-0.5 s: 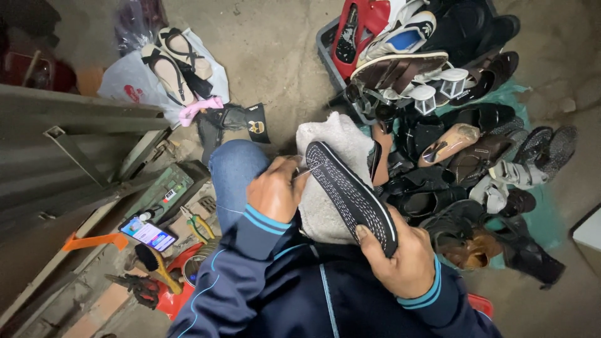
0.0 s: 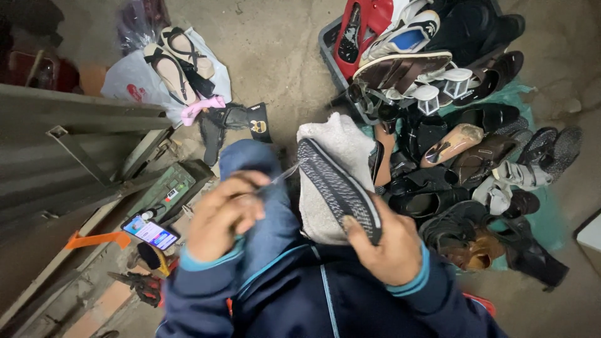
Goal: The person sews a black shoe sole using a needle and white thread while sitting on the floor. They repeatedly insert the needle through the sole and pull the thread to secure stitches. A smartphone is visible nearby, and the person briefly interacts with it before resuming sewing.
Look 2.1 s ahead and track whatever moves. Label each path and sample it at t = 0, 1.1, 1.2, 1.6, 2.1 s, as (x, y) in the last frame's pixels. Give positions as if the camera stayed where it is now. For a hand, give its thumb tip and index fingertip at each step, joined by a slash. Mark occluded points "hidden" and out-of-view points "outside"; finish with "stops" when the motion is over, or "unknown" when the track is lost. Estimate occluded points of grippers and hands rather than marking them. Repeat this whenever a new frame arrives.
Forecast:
black shoe with patterned sole: (339, 190) (295, 201) (295, 201) (319, 194) (338, 186)
needle with white thread: (280, 177) (258, 172) (277, 171) (296, 180) (301, 178)
left hand: (251, 200)/(257, 207) (247, 185)/(244, 170) (279, 176)/(270, 158) (289, 181)/(287, 169) (303, 175)/(299, 169)
right hand: (348, 220)/(356, 194) (347, 268)/(333, 214) (312, 283)/(316, 196) (344, 257)/(359, 201) (329, 213)/(341, 191)

